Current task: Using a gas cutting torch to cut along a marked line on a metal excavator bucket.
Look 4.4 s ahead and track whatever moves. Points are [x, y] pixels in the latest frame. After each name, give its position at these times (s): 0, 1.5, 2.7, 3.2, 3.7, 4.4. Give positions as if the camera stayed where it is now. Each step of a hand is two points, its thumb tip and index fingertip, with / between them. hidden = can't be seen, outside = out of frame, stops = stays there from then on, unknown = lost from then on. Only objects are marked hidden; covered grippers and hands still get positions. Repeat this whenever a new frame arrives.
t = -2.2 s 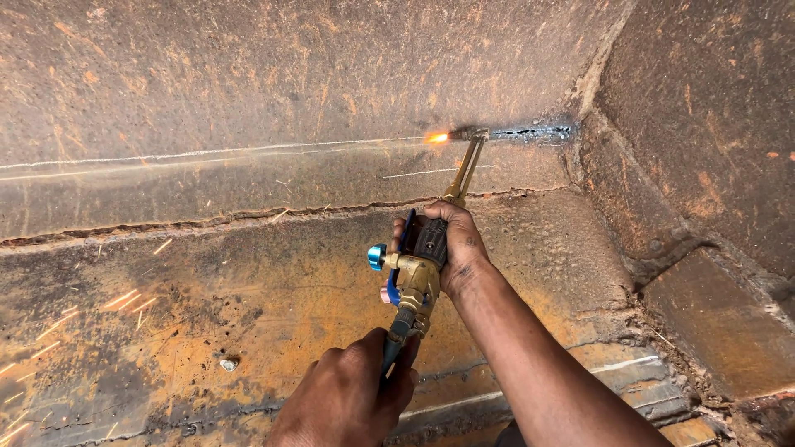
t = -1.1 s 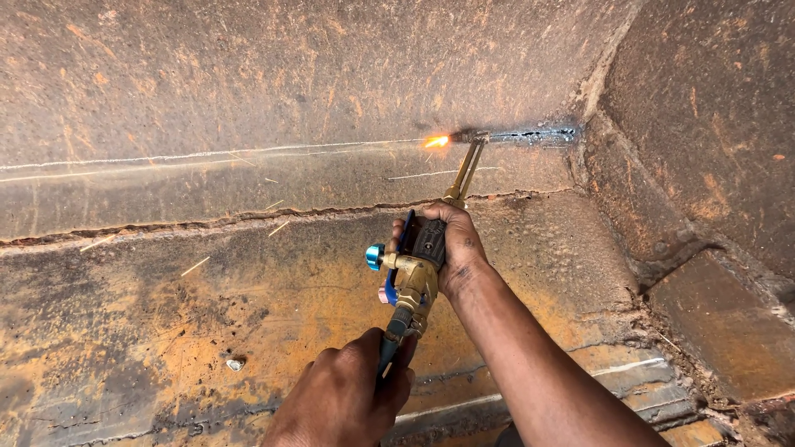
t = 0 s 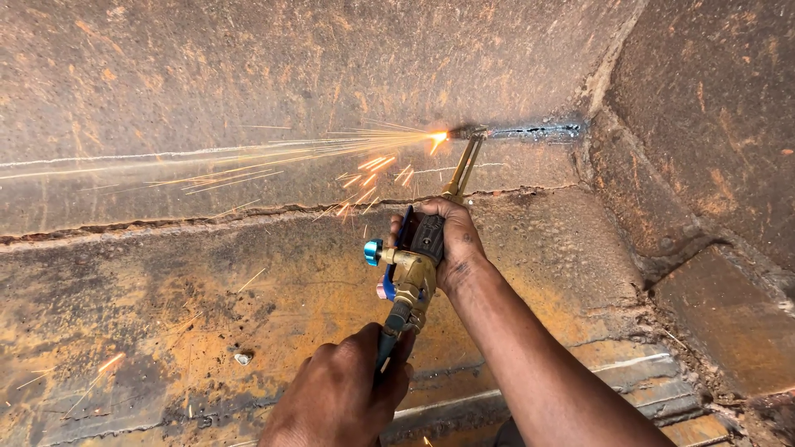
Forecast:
brass gas cutting torch with hoses: [427, 237] [420, 237] [415, 237] [413, 238] stops
left hand: [401, 366]/[385, 353] [396, 365]/[377, 360] [390, 367]/[369, 361] [386, 367]/[368, 360] [384, 367]/[364, 363] [380, 368]/[360, 364]
right hand: [423, 206]/[411, 209] [418, 206]/[403, 211] [413, 206]/[397, 211] [410, 206]/[397, 210] [409, 207]/[391, 212] [406, 206]/[390, 210]

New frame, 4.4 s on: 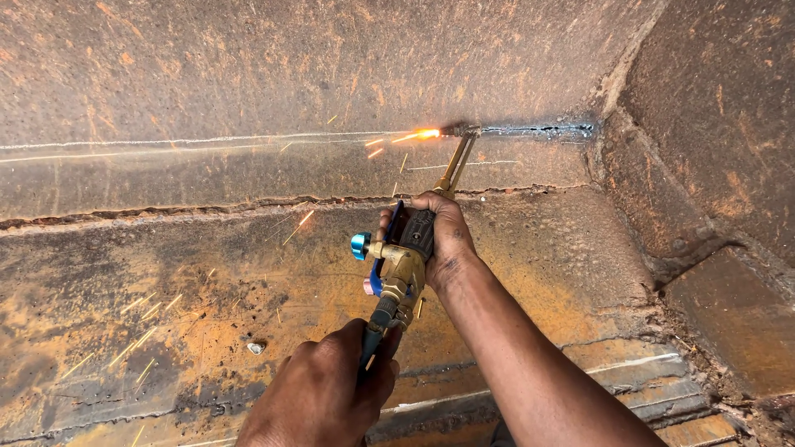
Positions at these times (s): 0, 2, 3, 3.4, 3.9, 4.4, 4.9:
brass gas cutting torch with hoses: [417, 232] [344, 214] [375, 214] [367, 218] stops
right hand: [415, 201]/[399, 204] [341, 173]/[338, 174] [387, 187]/[380, 188] [375, 191]/[372, 192] stops

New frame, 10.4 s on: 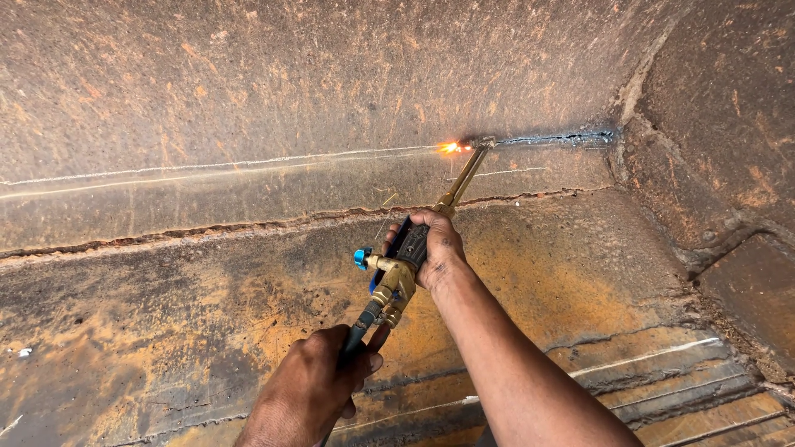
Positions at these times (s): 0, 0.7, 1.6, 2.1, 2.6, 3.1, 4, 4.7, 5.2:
left hand: [378, 350]/[358, 368] [376, 352]/[356, 373] [373, 352]/[356, 371] [370, 356]/[354, 374] [372, 353]/[354, 370] [369, 356]/[350, 374] stops
right hand: [414, 218]/[411, 217] [412, 218]/[407, 219] [409, 218]/[405, 220] [407, 219]/[402, 218] [408, 218]/[404, 219] [406, 220]/[404, 217] [404, 219]/[401, 219] [403, 218]/[398, 218] [402, 219]/[395, 219]

